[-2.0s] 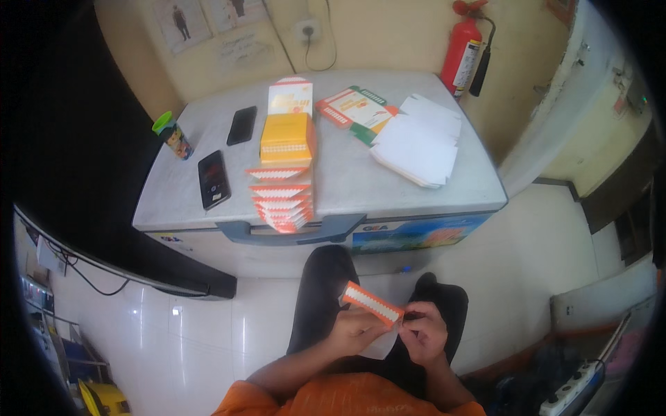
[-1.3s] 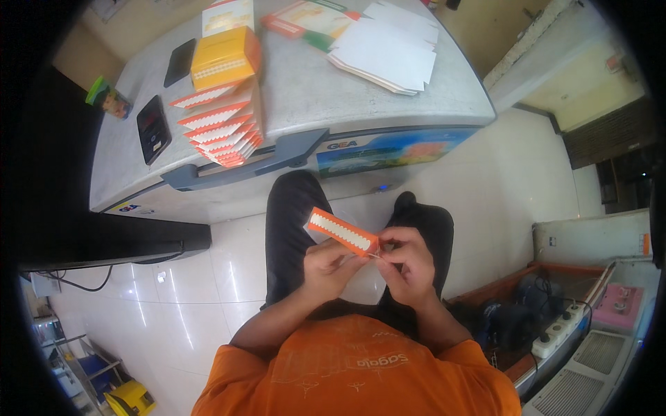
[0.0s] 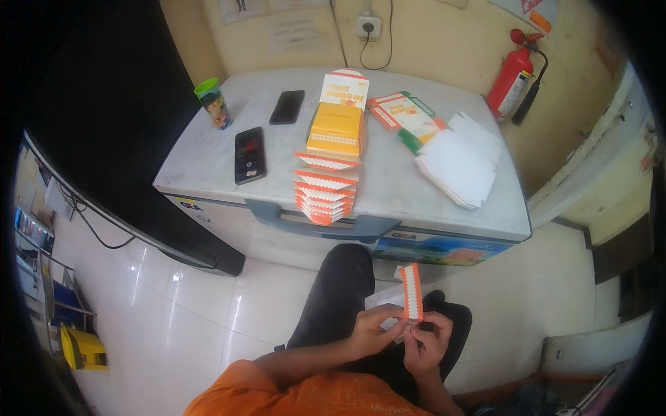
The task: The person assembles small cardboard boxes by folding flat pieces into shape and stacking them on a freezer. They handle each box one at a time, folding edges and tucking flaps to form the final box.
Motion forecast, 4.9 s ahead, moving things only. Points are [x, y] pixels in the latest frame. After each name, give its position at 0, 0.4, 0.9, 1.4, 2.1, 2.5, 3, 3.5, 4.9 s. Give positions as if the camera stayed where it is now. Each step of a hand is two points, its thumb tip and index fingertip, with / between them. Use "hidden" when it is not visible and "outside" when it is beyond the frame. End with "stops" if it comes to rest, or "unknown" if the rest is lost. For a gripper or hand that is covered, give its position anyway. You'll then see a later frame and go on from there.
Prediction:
orange, yellow and green cardboard box: [404, 300] [391, 309] [390, 303] [391, 306] [384, 303] [376, 328] [377, 330] [396, 303] [405, 340]
left hand: [405, 321]/[407, 313] [400, 324]/[403, 317] [402, 322]/[404, 314] [398, 322]/[405, 313] [388, 321]/[390, 315] [393, 337]/[394, 328] [392, 341]/[390, 331] [398, 331]/[410, 322] [386, 328]/[403, 312]
right hand: [407, 330]/[413, 331] [408, 329]/[413, 330] [409, 320]/[417, 322] [405, 322]/[414, 322] [399, 329]/[409, 330] [404, 342]/[414, 342] [402, 347]/[410, 344] [406, 331]/[413, 327] [417, 323]/[414, 318]

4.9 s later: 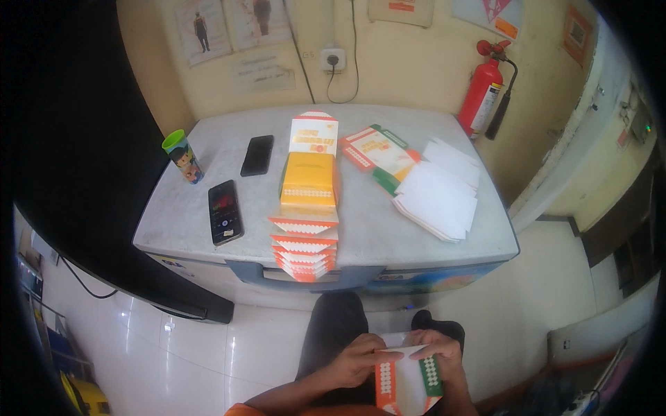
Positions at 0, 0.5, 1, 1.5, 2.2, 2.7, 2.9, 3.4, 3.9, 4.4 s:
orange, yellow and green cardboard box: [406, 376] [416, 318] [349, 337] [397, 289] [395, 265] [400, 199] [449, 176] [305, 182] [307, 184] [307, 187]
left hand: [385, 367]/[399, 352] [357, 325]/[337, 283] [345, 319]/[362, 266] [365, 308]/[364, 281] [390, 298]/[390, 258] [318, 240]/[305, 208] [310, 252]/[304, 232] [307, 255]/[270, 222] [311, 266]/[300, 238] [310, 251]/[296, 225]
right hand: [416, 358]/[411, 355] [422, 304]/[432, 271] [385, 316]/[359, 288] [433, 343]/[453, 241] [444, 268]/[408, 237] [462, 246]/[441, 219] [478, 224]/[476, 192] [318, 246]/[312, 218] [291, 181]/[295, 153] [287, 193]/[292, 161]

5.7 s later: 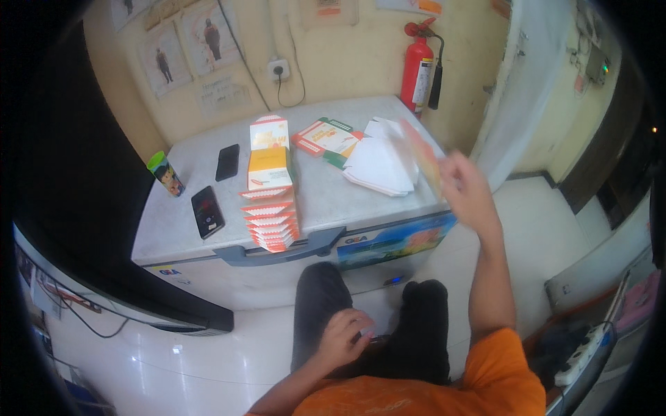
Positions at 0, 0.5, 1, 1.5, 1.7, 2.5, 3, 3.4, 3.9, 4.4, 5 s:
orange, yellow and green cardboard box blank: [425, 159] [422, 265] [400, 287] [415, 295] [410, 299] [407, 288] [417, 300] [412, 306] [411, 295] [386, 303] [392, 290]
left hand: [370, 333]/[371, 320] [414, 282]/[413, 268] [368, 281]/[370, 275] [386, 291]/[384, 280] [399, 293]/[396, 279] [408, 294]/[409, 291] [419, 308]/[417, 299] [418, 303]/[421, 296] [411, 289]/[414, 288] [403, 286]/[409, 284] [404, 291]/[408, 284]
right hand: [443, 175]/[442, 173] [419, 273]/[418, 263] [455, 273]/[444, 267] [476, 222]/[474, 221] [426, 285]/[424, 279] [398, 286]/[404, 283] [417, 296]/[424, 298] [413, 302]/[415, 292] [423, 297]/[429, 286] [408, 294]/[412, 283] [411, 292]/[412, 289]

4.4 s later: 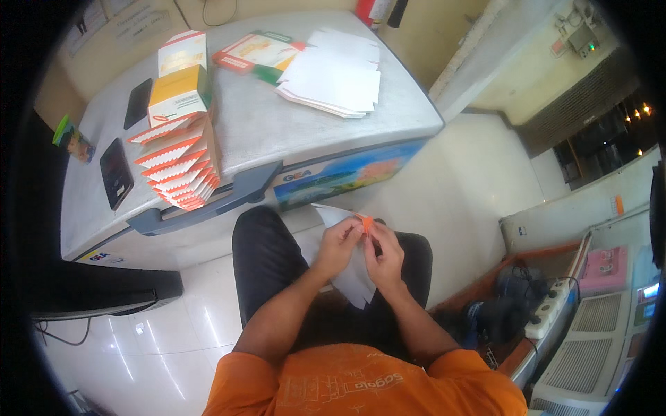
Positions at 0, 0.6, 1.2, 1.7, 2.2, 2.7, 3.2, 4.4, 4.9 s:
orange, yellow and green cardboard box blank: [341, 253] [347, 236] [369, 230] [365, 224] [355, 241] [359, 253] [367, 276] [349, 237] [345, 227]
left hand: [360, 229]/[366, 226] [361, 235]/[365, 226] [350, 229]/[352, 236] [353, 226]/[350, 217] [350, 231]/[352, 232] [353, 242]/[363, 239] [373, 266]/[371, 269] [375, 257]/[377, 254] [369, 251]/[370, 245]
right hand: [366, 239]/[370, 226] [370, 237]/[371, 233] [388, 224]/[387, 216] [384, 228]/[386, 227] [366, 242]/[369, 238] [368, 249]/[370, 245] [372, 272]/[370, 257] [389, 275]/[386, 257] [398, 262]/[392, 246]

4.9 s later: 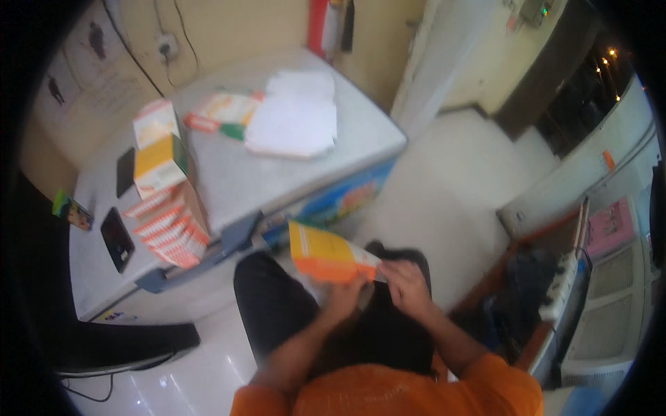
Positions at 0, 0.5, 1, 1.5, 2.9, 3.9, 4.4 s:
orange, yellow and green cardboard box blank: [335, 258] [336, 268] [348, 249] [384, 254] [362, 277] [361, 265] [362, 266]
left hand: [363, 275]/[364, 269] [360, 273]/[360, 266] [367, 281]/[367, 270] [362, 279]/[365, 270] [378, 282]/[380, 287] [375, 283]/[378, 278] [376, 282]/[377, 274]
right hand: [392, 280]/[382, 267] [382, 279]/[382, 269] [385, 275]/[385, 263] [405, 259]/[406, 246] [388, 286]/[389, 280] [384, 280]/[385, 280] [382, 276]/[383, 272]

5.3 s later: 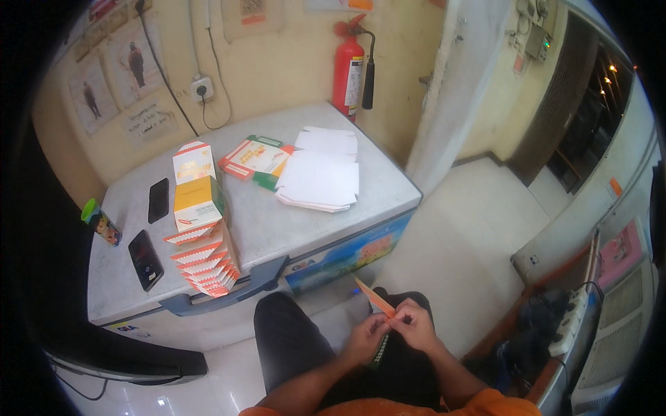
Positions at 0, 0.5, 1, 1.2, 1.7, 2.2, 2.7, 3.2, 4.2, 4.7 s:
orange, yellow and green cardboard box blank: [377, 312] [372, 315] [365, 315] [360, 310] [368, 311] [362, 317] [361, 316] [362, 317] [362, 292] [408, 339]
left hand: [387, 325]/[390, 320] [387, 329]/[389, 322] [382, 325]/[383, 318] [383, 323]/[383, 316] [382, 323]/[383, 316] [382, 324]/[382, 318] [380, 324]/[381, 319] [378, 323]/[379, 319] [377, 319]/[377, 311] [392, 358]/[406, 354]
right hand: [390, 322]/[395, 322] [392, 324]/[396, 322] [388, 322]/[390, 319] [389, 319]/[390, 316] [387, 318]/[390, 315] [387, 321]/[391, 318] [384, 320]/[387, 318] [382, 321]/[385, 319] [388, 321]/[385, 318] [417, 297]/[407, 306]

